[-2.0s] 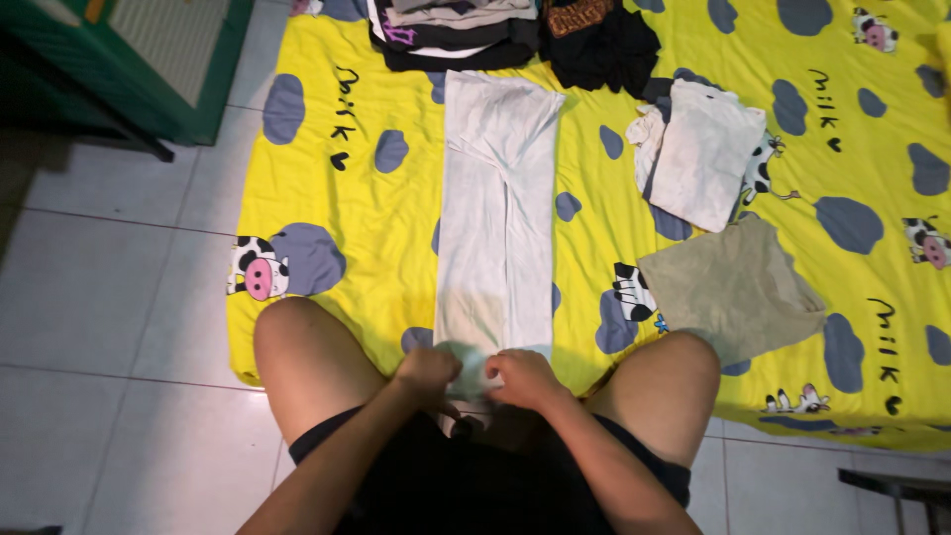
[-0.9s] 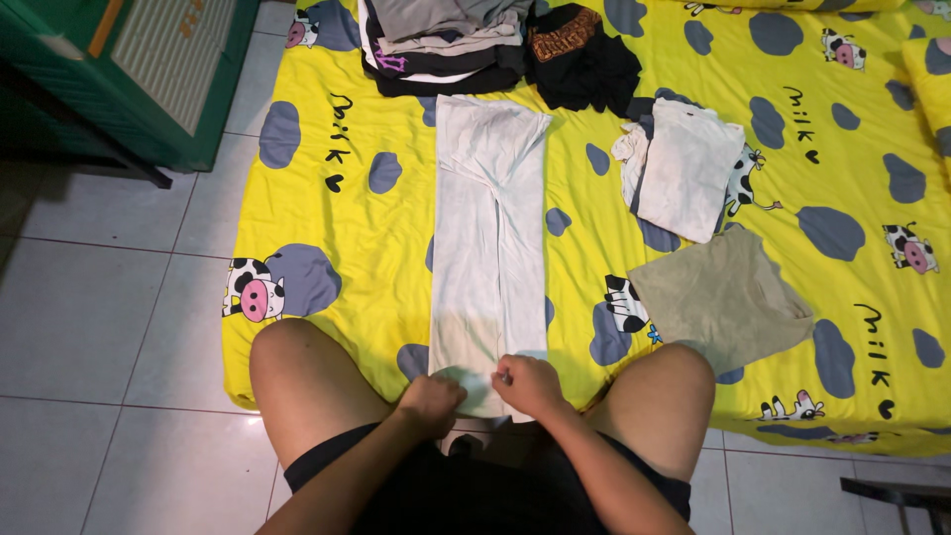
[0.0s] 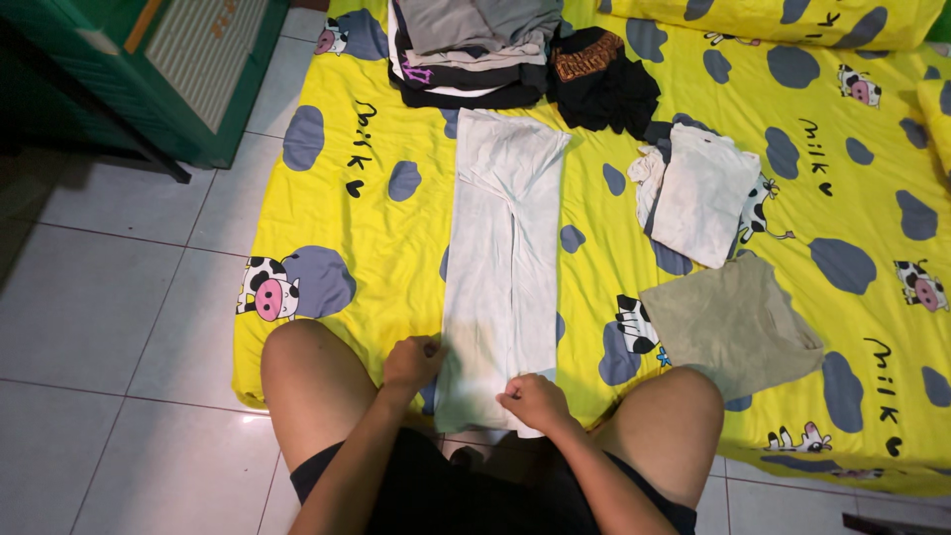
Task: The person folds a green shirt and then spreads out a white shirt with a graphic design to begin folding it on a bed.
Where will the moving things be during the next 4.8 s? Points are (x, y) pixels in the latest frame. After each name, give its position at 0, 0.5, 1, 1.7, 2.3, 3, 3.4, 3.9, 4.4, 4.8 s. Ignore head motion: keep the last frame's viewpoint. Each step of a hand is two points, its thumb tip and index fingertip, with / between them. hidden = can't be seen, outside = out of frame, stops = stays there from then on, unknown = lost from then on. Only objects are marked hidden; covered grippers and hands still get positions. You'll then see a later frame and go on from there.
left hand: (447, 352)/(435, 349) (450, 366)/(437, 358) (447, 432)/(446, 412) (511, 435)/(490, 395) (503, 408)/(488, 400) (495, 370)/(487, 351) (491, 372)/(484, 351) (483, 354)/(475, 327) (458, 319)/(442, 307) (449, 350)/(439, 348)
right hand: (497, 399)/(510, 402) (494, 402)/(508, 404) (495, 391)/(507, 389) (500, 382)/(508, 383) (513, 331)/(502, 334) (528, 205)/(482, 217) (534, 196)/(487, 201) (530, 208)/(478, 218) (528, 283)/(479, 298) (513, 321)/(468, 334)

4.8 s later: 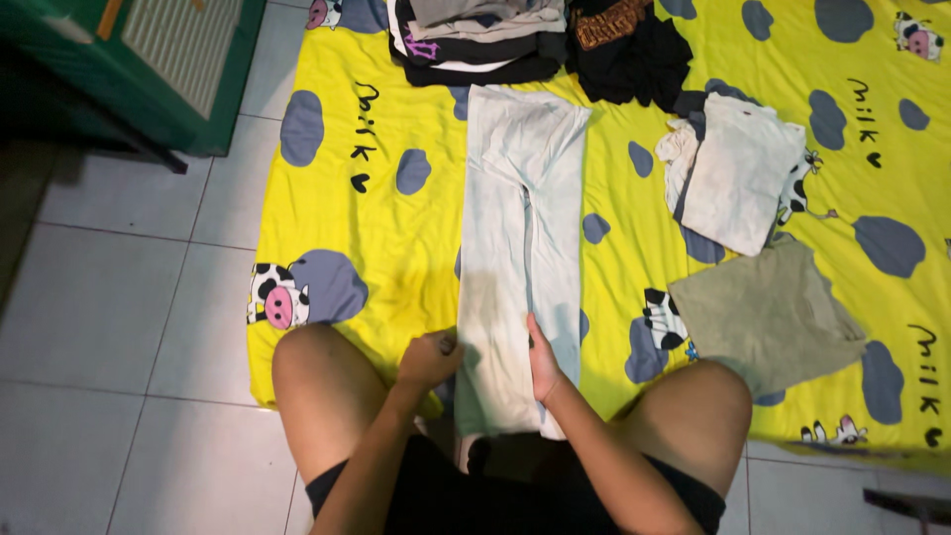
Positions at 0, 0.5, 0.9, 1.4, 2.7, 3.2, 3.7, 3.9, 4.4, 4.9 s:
left hand: (465, 348)/(455, 345) (461, 374)/(453, 372) (459, 391)/(451, 395) (448, 405)/(438, 402) (524, 426)/(517, 426) (516, 292)/(511, 290) (529, 197)/(516, 202) stops
right hand: (531, 316)/(485, 330) (511, 354)/(477, 367) (492, 398)/(476, 404) (494, 443)/(501, 450) (523, 407)/(529, 404) (521, 337)/(533, 338) (519, 335)/(532, 341) (518, 336)/(532, 343) (520, 343)/(534, 350) (522, 344)/(532, 349)

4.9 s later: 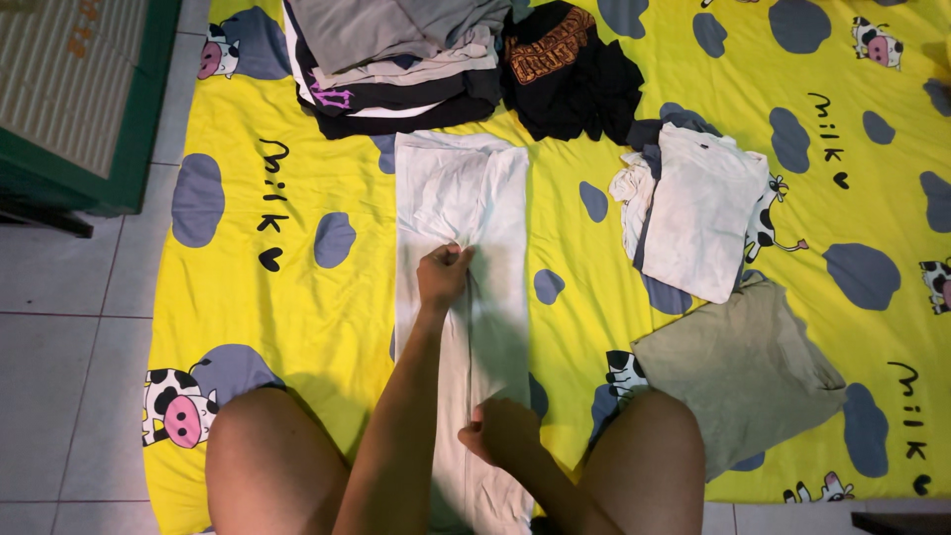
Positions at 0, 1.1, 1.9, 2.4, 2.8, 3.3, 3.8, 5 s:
white shirt folded into a long strip: (465, 327) (468, 313) (467, 299) (462, 304) stops
left hand: (471, 248)/(462, 254) (483, 231)/(468, 197) (452, 137)/(447, 135) (435, 168)/(417, 160) (438, 197)/(429, 182) (434, 197)/(424, 173) (506, 223)/(490, 179) (488, 229)/(477, 176)
right hand: (474, 431)/(486, 435) (505, 201)/(512, 174) (494, 194)/(513, 163) (477, 203)/(514, 164) (476, 203)/(513, 163) (460, 226)/(469, 192) (515, 185)/(506, 188) (524, 185)/(548, 160)

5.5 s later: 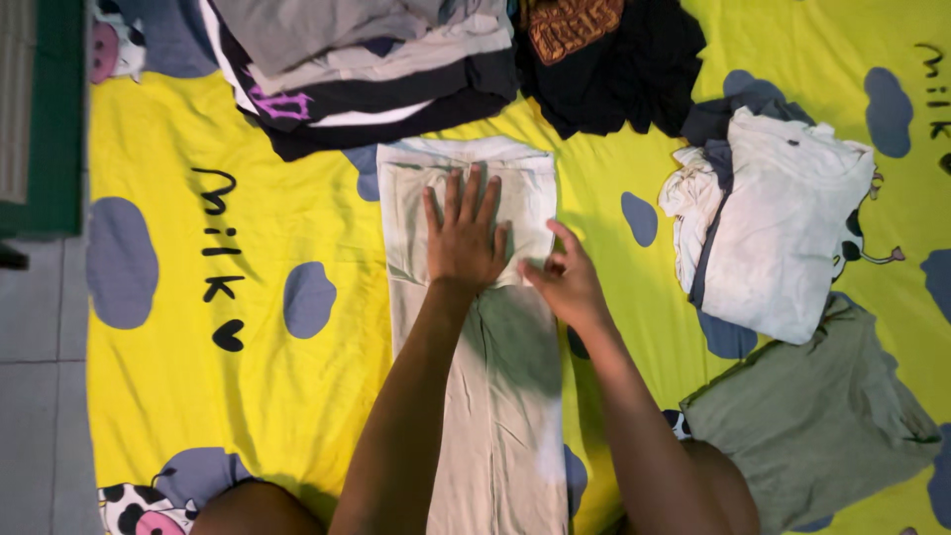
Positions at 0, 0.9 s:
white shirt folded into a long strip: (478, 366) (473, 395)
left hand: (504, 226)/(490, 176) (443, 419)/(419, 374)
right hand: (523, 263)/(551, 221) (488, 432)/(493, 388)

